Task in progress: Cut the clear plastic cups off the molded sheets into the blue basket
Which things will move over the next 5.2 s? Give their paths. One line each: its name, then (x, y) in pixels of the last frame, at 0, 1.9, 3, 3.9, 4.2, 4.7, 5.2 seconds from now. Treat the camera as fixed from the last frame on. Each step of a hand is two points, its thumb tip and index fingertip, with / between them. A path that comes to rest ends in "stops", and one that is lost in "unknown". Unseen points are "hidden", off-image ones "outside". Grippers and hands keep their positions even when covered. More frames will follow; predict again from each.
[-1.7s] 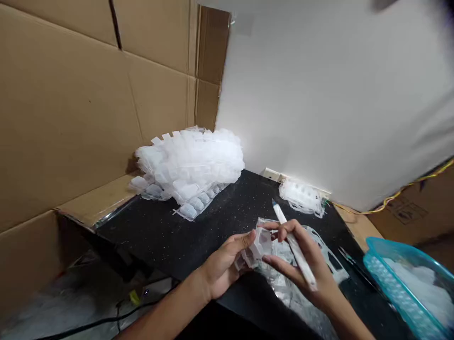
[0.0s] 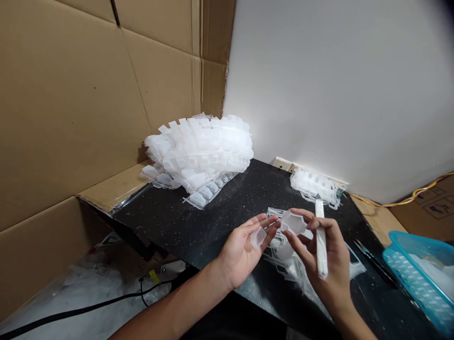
white craft knife: (321, 237) hidden hidden hidden (411, 220) (431, 219) hidden
empty plastic sheet frame with holes: (306, 253) (331, 260) (334, 227) (329, 199) (347, 215) (374, 204) (313, 213)
left hand: (262, 224)/(265, 216) (299, 234)/(304, 232) (281, 173)/(276, 174) (290, 146)/(285, 147) (367, 160)/(358, 162) (371, 199)/(392, 177) (346, 161)/(343, 149)
right hand: (289, 237)/(307, 234) outside (407, 223)/(403, 230) unknown

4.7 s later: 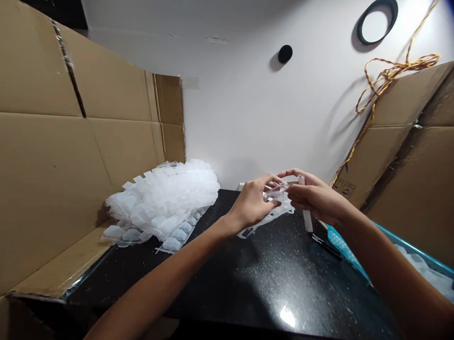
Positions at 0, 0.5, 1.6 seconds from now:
empty plastic sheet frame with holes: (273, 206) (250, 222) (271, 197)
left hand: (283, 202)/(286, 187) (263, 184)/(261, 176) (264, 174)/(256, 168)
right hand: (282, 189)/(280, 178) (274, 216)/(275, 200) (289, 183)/(285, 170)

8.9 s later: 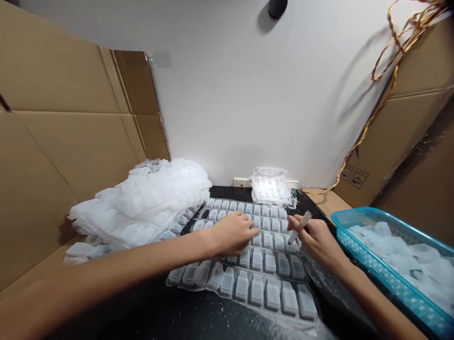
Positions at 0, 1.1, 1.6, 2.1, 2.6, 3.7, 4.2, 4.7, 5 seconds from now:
white craft knife: (299, 229) (369, 327) (368, 316) (345, 315) (368, 291) (364, 277) (354, 277) (349, 276) (346, 276)
molded sheet of clear cups: (248, 255) (243, 242) (244, 243) (238, 246) (247, 245) (242, 244) stops
handful of clear plastic cups: hidden hidden hidden hidden hidden hidden (297, 264) (299, 271) (301, 274)
left hand: (244, 240)/(249, 240) (323, 303)/(326, 303) (307, 302)/(307, 303) (305, 304)/(305, 308) (307, 268)/(308, 266) (301, 272)/(309, 271) (304, 278)/(306, 263) (295, 272)/(309, 269) (289, 267)/(303, 272)
right hand: (288, 219)/(292, 235) (350, 306)/outside (348, 295)/(356, 327) (332, 296)/(348, 331) (350, 272)/(356, 299) (347, 261)/(358, 285) (341, 258)/(347, 282) (337, 258)/(343, 281) (330, 260)/(338, 282)

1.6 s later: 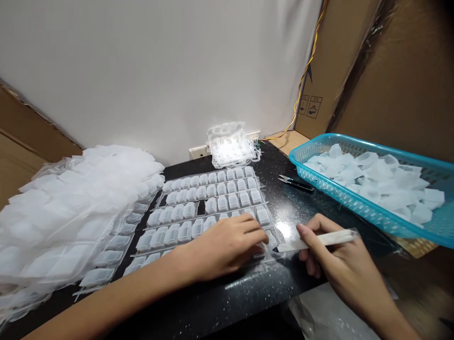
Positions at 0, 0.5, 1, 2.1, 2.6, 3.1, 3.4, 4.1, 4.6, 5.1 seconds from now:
white craft knife: (315, 242) (298, 247) (315, 221) (313, 208) (304, 211) (302, 211) (300, 211) (307, 218) (259, 207) (270, 201)
handful of clear plastic cups: hidden hidden hidden hidden (259, 216) (262, 221) (264, 223) (192, 156) (233, 204) (241, 206)
left hand: (263, 252)/(265, 251) (264, 252)/(266, 254) (263, 219)/(266, 216) (262, 223)/(269, 219) (266, 226)/(267, 213) (258, 224)/(270, 216) (253, 222)/(266, 220) (199, 157)/(199, 152) (238, 196)/(239, 199) (236, 195)/(246, 200)
right hand: (298, 231)/(307, 253) (285, 237)/(301, 259) (298, 210)/(306, 231) (297, 199)/(309, 216) (292, 198)/(300, 217) (290, 199)/(298, 216) (284, 202)/(294, 218) (291, 209)/(305, 225) (241, 218)/(248, 214) (253, 210)/(261, 207)

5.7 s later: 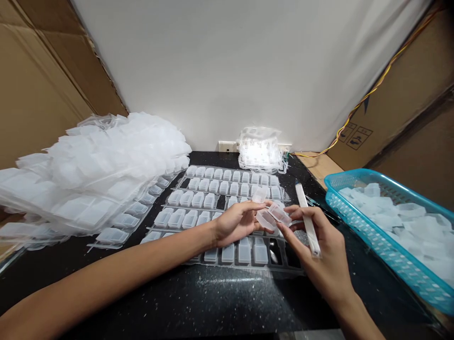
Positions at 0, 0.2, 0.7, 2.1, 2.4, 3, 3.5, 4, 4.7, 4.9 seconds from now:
white craft knife: (307, 218) (307, 219) (300, 217) (447, 189) (356, 229) (316, 246) (311, 244) (320, 220) (320, 219) (314, 213)
handful of clear plastic cups: (273, 215) (273, 216) (273, 215) (418, 182) hidden hidden hidden hidden hidden hidden
handful of clear plastic cups: hidden hidden hidden hidden hidden hidden (255, 179) (279, 205) (244, 149) (272, 187)
left hand: (266, 205)/(278, 206) (265, 206)/(279, 205) (263, 209)/(278, 202) (269, 215)/(273, 210) (269, 237)/(270, 225) (276, 238)/(277, 227) (257, 171)/(259, 178) (280, 208)/(286, 209) (254, 147)/(258, 152) (273, 192)/(275, 193)
right hand: (283, 225)/(293, 221) (286, 224)/(292, 220) (278, 227)/(284, 214) (382, 184)/(415, 177) (342, 231)/(334, 227) (308, 236)/(312, 233) (309, 245)/(303, 236) (315, 215)/(317, 208) (316, 219)/(316, 210) (309, 210)/(311, 203)

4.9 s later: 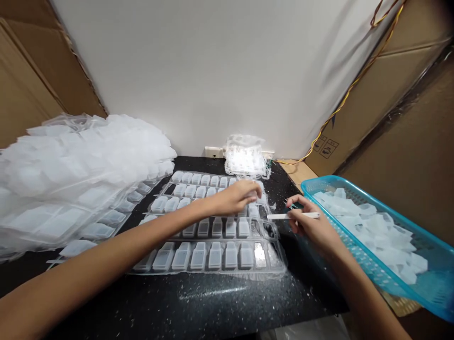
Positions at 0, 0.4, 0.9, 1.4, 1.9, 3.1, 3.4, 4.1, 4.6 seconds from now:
white craft knife: (292, 216) (283, 217) (284, 221) (286, 206) (285, 211) (287, 210) (285, 209) (276, 202) (279, 204)
handful of clear plastic cups: (255, 193) (260, 204) (227, 156) (261, 196) (244, 178) (260, 201) (257, 187) (256, 190) (237, 171)
left hand: (256, 198)/(258, 199) (254, 217)/(258, 216) (235, 150)/(235, 158) (262, 200)/(263, 200) (255, 177)/(256, 182) (261, 205)/(266, 204) (261, 187)/(262, 189) (250, 197)/(255, 200) (248, 168)/(243, 172)
right hand: (287, 214)/(289, 208) (280, 216)/(279, 209) (283, 223)/(281, 215) (284, 204)/(285, 199) (284, 210)/(284, 204) (276, 201)/(279, 215) (273, 200)/(279, 216) (266, 191)/(269, 207) (269, 201)/(272, 212)

